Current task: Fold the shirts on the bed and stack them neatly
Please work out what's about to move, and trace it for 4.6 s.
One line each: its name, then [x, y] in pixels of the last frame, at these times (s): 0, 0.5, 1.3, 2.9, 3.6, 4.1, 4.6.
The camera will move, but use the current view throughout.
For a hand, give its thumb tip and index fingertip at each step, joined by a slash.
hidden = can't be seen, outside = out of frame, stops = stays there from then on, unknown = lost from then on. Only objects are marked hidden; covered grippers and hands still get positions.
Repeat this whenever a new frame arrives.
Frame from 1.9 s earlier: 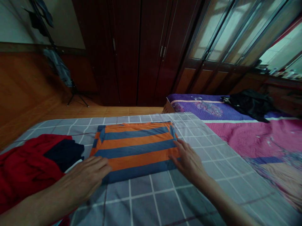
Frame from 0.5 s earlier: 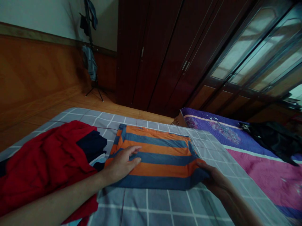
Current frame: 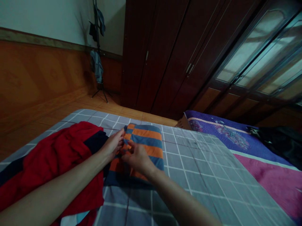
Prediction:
left hand: [125, 131]/[129, 134] [127, 141]/[127, 132] [126, 138]/[126, 129] [134, 152]/[134, 138] [139, 133]/[138, 126] [148, 143]/[149, 133] [128, 147]/[126, 135]
right hand: [124, 156]/[122, 149] [118, 172]/[113, 165] [108, 177]/[110, 173] unknown

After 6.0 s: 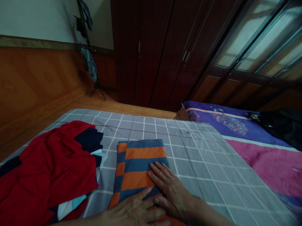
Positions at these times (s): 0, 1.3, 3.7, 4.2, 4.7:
orange and blue striped shirt: [142, 177] [142, 177] [143, 187] [146, 184] [253, 173]
left hand: outside/[171, 223] outside/[168, 223] [128, 156]/[126, 144] [127, 154]/[124, 144] [129, 155]/[128, 147]
right hand: [155, 200]/[148, 173] [122, 151]/[124, 137] [151, 208]/[147, 207] [166, 198]/[164, 183] [286, 148]/[288, 139]

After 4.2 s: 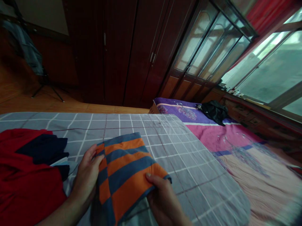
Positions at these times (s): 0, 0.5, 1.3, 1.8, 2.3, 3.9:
orange and blue striped shirt: [128, 174] [200, 139] [184, 137] [190, 144] [191, 146] [180, 138]
left hand: [104, 152]/[99, 144] [106, 153]/[104, 145] [108, 152]/[106, 146] [109, 153]/[106, 147] [109, 153]/[107, 147] [112, 154]/[110, 150]
right hand: [147, 175]/[144, 165] [211, 119]/[211, 114] [196, 146]/[197, 143] [199, 153]/[201, 150] [202, 162]/[206, 163] [167, 137]/[170, 130]

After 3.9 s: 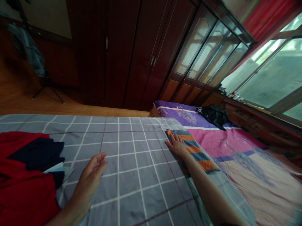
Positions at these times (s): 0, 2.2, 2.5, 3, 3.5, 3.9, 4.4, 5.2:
red shirt with cartoon eyes: [25, 185] [46, 221] [62, 210] [91, 182] [90, 191] [101, 160] [103, 162] [107, 164]
left hand: [109, 161]/[107, 155] [85, 156]/[99, 141] [74, 209]/[72, 193] [81, 148]/[84, 148] [76, 200]/[75, 201] [80, 141]/[79, 140] [95, 153]/[98, 147] [94, 153]/[98, 148]
right hand: [166, 142]/[170, 134] [115, 178]/[110, 167] [120, 185]/[108, 164] [155, 129]/[153, 129] [132, 168]/[128, 156] [151, 131]/[150, 125] [124, 159]/[127, 161] [119, 170]/[122, 172]

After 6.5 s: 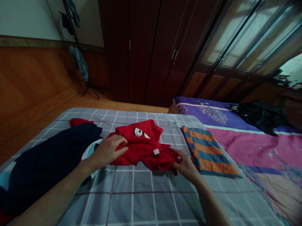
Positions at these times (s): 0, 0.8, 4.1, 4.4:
red shirt with cartoon eyes: [141, 148] [146, 144] hidden [141, 158]
left hand: [126, 149]/[127, 145] [127, 143]/[126, 143] unknown
right hand: [170, 161]/[168, 149] [170, 153]/[170, 153] unknown

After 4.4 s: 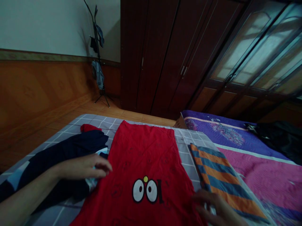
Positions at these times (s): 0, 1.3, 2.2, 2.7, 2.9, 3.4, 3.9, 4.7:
red shirt with cartoon eyes: [144, 176] [144, 162] stops
left hand: [103, 178]/[108, 177] [124, 127]/[122, 122] [123, 126]/[122, 123] [119, 125]/[120, 124] [122, 128]/[123, 124] [119, 124]/[121, 117] [120, 126]/[121, 125] [121, 128]/[123, 129]

